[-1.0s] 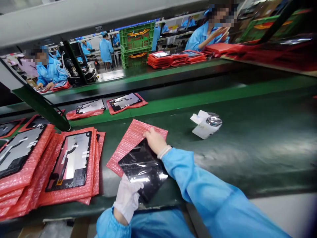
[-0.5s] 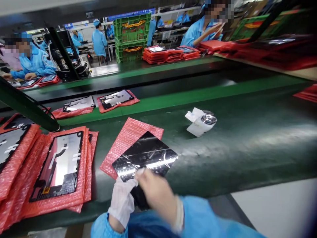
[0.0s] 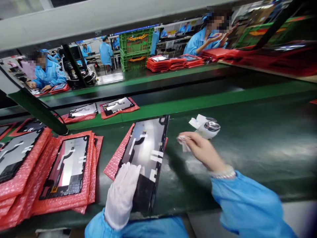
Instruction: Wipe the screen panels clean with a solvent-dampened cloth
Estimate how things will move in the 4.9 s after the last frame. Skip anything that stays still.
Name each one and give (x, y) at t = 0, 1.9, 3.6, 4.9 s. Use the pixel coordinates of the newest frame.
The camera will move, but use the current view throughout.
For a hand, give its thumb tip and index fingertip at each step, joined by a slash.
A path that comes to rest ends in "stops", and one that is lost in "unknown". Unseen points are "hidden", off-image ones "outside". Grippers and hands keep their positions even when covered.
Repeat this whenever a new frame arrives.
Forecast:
white wiping cloth: (184, 142) hidden (129, 173) (195, 130)
black and silver screen panel: (145, 159) (130, 107) stops
black and silver screen panel: (67, 166) (65, 165) (144, 165) (156, 150)
red bubble wrap sleeve: (65, 173) (64, 171) (153, 163) (153, 163)
left hand: (126, 185)/(135, 172) (67, 205)/(73, 193) (137, 181)/(137, 172) (130, 175)/(130, 169)
right hand: (185, 137)/(179, 136) (81, 134)/(84, 136) (132, 173)/(129, 175) (201, 131)/(198, 127)

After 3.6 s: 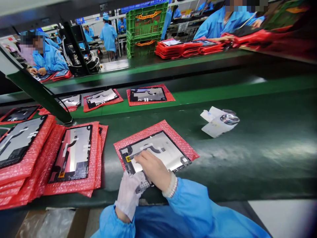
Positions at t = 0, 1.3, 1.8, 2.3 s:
white wiping cloth: (136, 163) (214, 121) (163, 135) (139, 153)
black and silver screen panel: (155, 156) (170, 139) (164, 166) (164, 163)
left hand: (144, 171)/(145, 162) (138, 165)/(138, 159) (142, 177)/(141, 165) (146, 171)/(140, 155)
right hand: (139, 162)/(135, 164) (222, 122)/(217, 117) (163, 141)/(161, 142) (145, 144)/(147, 147)

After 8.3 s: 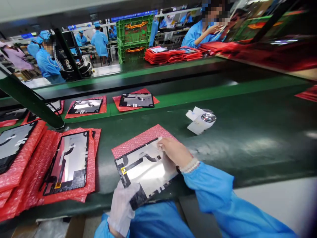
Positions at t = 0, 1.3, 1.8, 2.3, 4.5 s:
white wiping cloth: (159, 142) (136, 153) (140, 183) (154, 171) hidden
right hand: (160, 148)/(156, 150) (149, 154)/(139, 150) (152, 179)/(141, 172) (164, 176)/(152, 174) (93, 119)/(95, 122)

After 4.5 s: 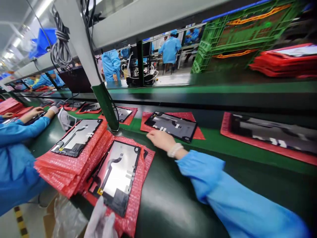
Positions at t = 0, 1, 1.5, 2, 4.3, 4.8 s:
white wiping cloth: hidden hidden outside outside (256, 211) outside
red bubble wrap sleeve: (120, 182) outside hidden hidden hidden hidden
right hand: (149, 134)/(150, 137) outside outside outside (247, 225)/(232, 213) outside

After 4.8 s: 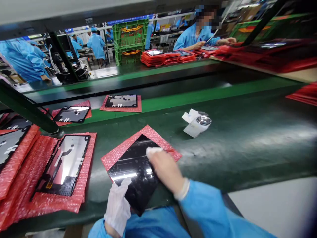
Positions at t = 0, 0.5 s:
white wiping cloth: (153, 152) (183, 139)
black and silver screen panel: (138, 172) (136, 159)
left hand: (128, 193)/(133, 179) (124, 183)/(125, 171)
right hand: (152, 162)/(147, 158) (187, 135)/(182, 135)

